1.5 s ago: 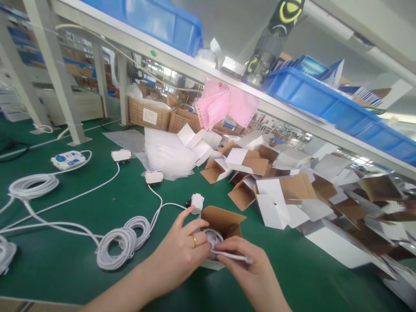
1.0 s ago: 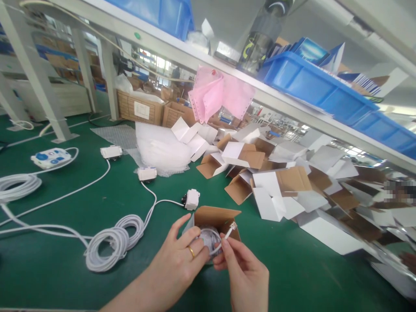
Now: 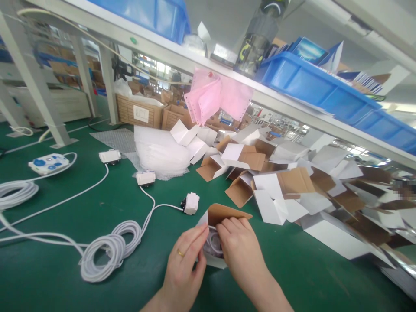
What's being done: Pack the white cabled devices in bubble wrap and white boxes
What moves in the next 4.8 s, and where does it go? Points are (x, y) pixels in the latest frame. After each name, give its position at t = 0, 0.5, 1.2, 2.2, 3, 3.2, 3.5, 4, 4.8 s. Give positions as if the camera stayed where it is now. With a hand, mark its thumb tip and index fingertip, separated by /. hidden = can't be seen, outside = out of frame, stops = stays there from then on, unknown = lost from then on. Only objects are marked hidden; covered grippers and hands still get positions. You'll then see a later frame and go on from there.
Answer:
white cardboard box: (220, 236) (218, 232) (224, 235) (212, 255) (262, 246) (271, 244) (286, 241) stops
bubble-wrapped white cabled device: (213, 243) (212, 240) (223, 241) hidden hidden hidden hidden hidden hidden
white and blue cabled device: (190, 204) (190, 204) (190, 204) (190, 204) (190, 204) (192, 205) (202, 222) (253, 216) (188, 244)
left hand: (196, 245)/(210, 232) (197, 242)/(210, 233) (213, 254)/(223, 251) (205, 269)/(218, 240) (177, 225)/(185, 200) (193, 215)/(197, 195) (198, 234)/(204, 209) (135, 249)/(154, 238) (192, 257)/(181, 225)
right hand: (223, 228)/(219, 240) (217, 225)/(213, 232) (240, 224)/(231, 214) (219, 270)/(209, 247) (264, 251)/(267, 231) unknown

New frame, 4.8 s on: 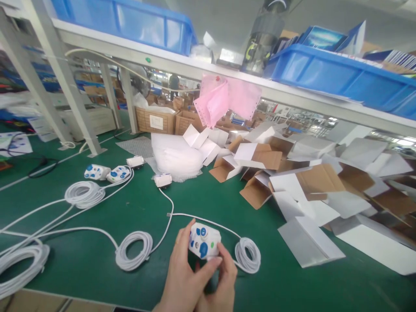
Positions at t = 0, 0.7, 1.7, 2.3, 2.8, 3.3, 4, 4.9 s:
white and blue cabled device: (204, 241) (205, 265) (203, 249) (217, 267) (243, 248) (227, 255) (225, 253) (252, 235)
left hand: (209, 254)/(197, 223) (192, 279)/(216, 239) (204, 228)/(207, 251) (209, 250)/(217, 243) (205, 248)/(220, 245) (220, 266)/(219, 233) (216, 259)/(219, 231) (183, 171)/(184, 166)

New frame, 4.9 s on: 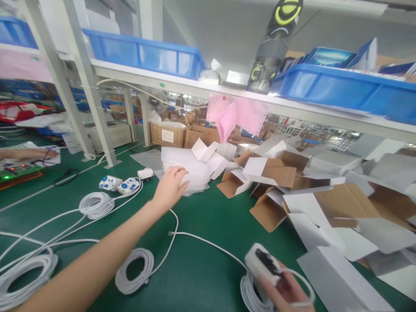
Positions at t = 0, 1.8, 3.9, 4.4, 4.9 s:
white and blue cabled device: (263, 264) (229, 283) (208, 264) (214, 283) (245, 289)
bubble wrap bag: (182, 169) (197, 279) (234, 289) (235, 296) (247, 292)
left hand: (189, 185)/(191, 180) (209, 277)/(207, 287) (212, 309)/outside (211, 299)/(219, 268) (265, 275)/(251, 268)
right hand: (264, 270)/(267, 258) (233, 303)/(235, 277) outside/(215, 303) (228, 292)/(228, 300) (254, 297)/(248, 261)

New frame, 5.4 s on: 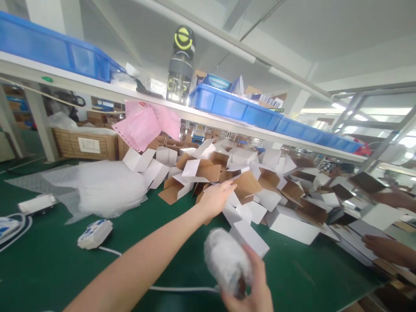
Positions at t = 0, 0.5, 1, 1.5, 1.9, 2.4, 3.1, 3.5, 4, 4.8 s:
white and blue cabled device: (228, 263) (209, 282) outside outside outside outside outside (104, 225) (133, 280) outside
bubble wrap bag: (226, 261) (207, 280) outside outside outside outside hidden hidden hidden hidden
white cardboard box: (242, 191) (209, 196) (133, 300) (134, 300) (131, 303) (139, 298) (144, 237) (148, 195) (155, 250) (151, 301)
left hand: (229, 198)/(233, 191) (202, 207)/(203, 210) outside outside outside outside unknown

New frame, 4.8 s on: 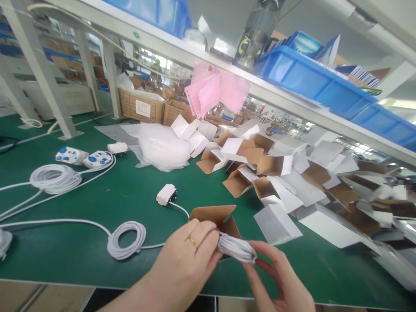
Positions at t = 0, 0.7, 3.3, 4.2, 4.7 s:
white and blue cabled device: (220, 241) (205, 230) (192, 232) (198, 231) (197, 238)
bubble wrap bag: hidden (203, 228) (190, 231) (195, 230) (196, 240)
white cardboard box: (215, 229) (208, 222) (199, 225) (207, 225) (206, 227)
right hand: (246, 261)/(245, 248) (224, 248)/(238, 222) (225, 216)/(223, 221) (214, 215)/(219, 220) (205, 227)/(204, 234)

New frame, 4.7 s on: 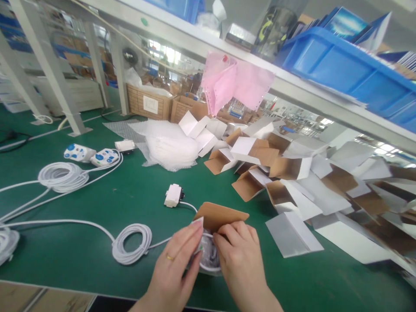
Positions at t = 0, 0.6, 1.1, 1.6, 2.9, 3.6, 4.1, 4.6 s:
white cardboard box: (218, 238) (218, 240) (218, 258) (203, 259) (206, 252) (229, 241) hidden hidden
white and blue cabled device: (174, 195) (174, 195) (174, 195) (174, 195) (174, 195) (174, 195) (174, 195) (182, 196)
left hand: (195, 252)/(203, 234) (210, 257)/(220, 253) (197, 263)/(206, 272) (192, 276)/(198, 246) (190, 266)/(212, 258) unknown
right hand: (215, 236)/(214, 244) (236, 233)/(221, 223) (225, 287)/(217, 261) (204, 291)/(201, 257) (218, 273)/(208, 252) (234, 256)/(234, 236) unknown

